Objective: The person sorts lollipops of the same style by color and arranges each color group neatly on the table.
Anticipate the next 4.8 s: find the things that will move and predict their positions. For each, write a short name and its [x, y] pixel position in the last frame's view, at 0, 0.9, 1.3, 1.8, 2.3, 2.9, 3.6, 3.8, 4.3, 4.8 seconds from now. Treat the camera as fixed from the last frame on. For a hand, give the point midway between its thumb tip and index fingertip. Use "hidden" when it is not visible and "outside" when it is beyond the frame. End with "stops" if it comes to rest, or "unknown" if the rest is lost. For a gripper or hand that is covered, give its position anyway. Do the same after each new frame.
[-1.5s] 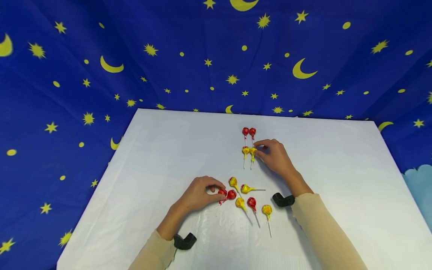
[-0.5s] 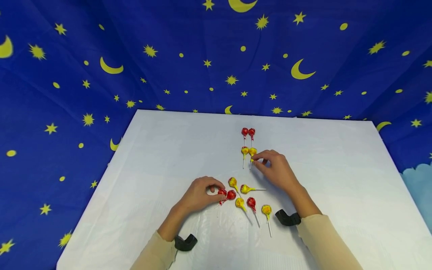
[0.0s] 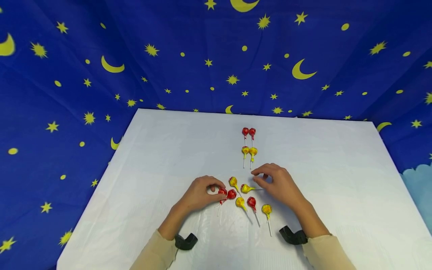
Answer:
red lollipop: [223, 193] [223, 193] [223, 193] [223, 193] [222, 192] [224, 177] [235, 151] [237, 147] [236, 140] [237, 135]
left hand: [224, 194] [224, 193] [224, 193] [223, 193] [223, 193] [224, 178] [236, 151] [238, 147] [238, 140] [237, 135]
right hand: [251, 178] [243, 191] [245, 199] [248, 203] stops

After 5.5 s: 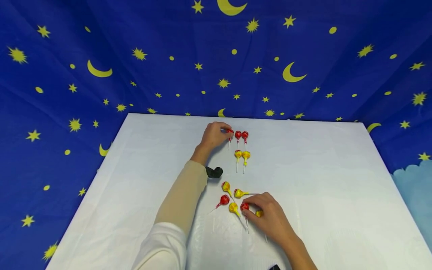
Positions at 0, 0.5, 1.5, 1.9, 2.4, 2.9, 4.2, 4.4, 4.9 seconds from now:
left hand: [231, 132] [231, 133] [229, 132] [222, 132] [215, 144] [215, 170] [223, 203] stops

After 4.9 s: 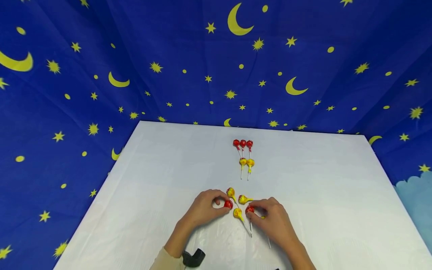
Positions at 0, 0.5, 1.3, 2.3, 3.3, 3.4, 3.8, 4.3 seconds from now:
red lollipop: [250, 210] [252, 206] [257, 190] [262, 162] [260, 147] [260, 145] stops
right hand: [246, 211] [249, 206] [254, 190] [259, 162] [258, 146] stops

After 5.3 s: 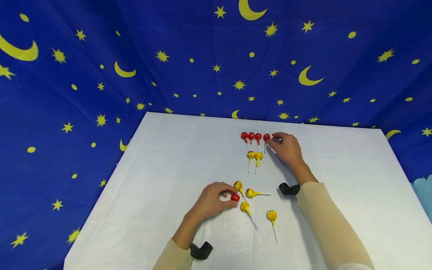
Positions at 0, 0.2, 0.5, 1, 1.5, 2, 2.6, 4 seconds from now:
right hand: [269, 139] [268, 141] [267, 146] [263, 163] [261, 176] [263, 191] [264, 212] [266, 215]

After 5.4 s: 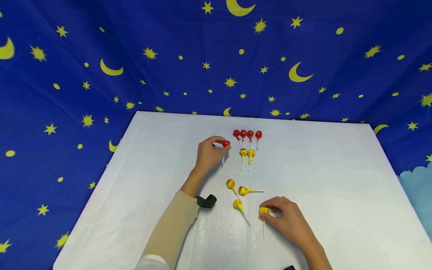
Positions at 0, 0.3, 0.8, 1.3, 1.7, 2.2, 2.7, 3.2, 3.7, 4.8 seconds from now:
red lollipop: [226, 144] [226, 141] [227, 137] [229, 133] stops
left hand: [227, 144] [226, 140] [227, 137] [229, 133] [230, 132] [230, 133] [223, 135] [220, 145] [225, 164] [232, 184]

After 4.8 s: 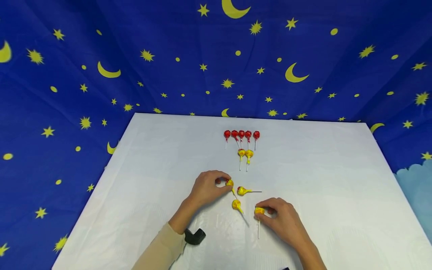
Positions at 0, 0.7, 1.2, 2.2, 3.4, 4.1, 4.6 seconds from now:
yellow lollipop: [259, 211] [261, 206] [264, 191] [258, 165] [256, 154] stops
right hand: [255, 213] [257, 208] [260, 191] [255, 165] [254, 154] [258, 154] [255, 160]

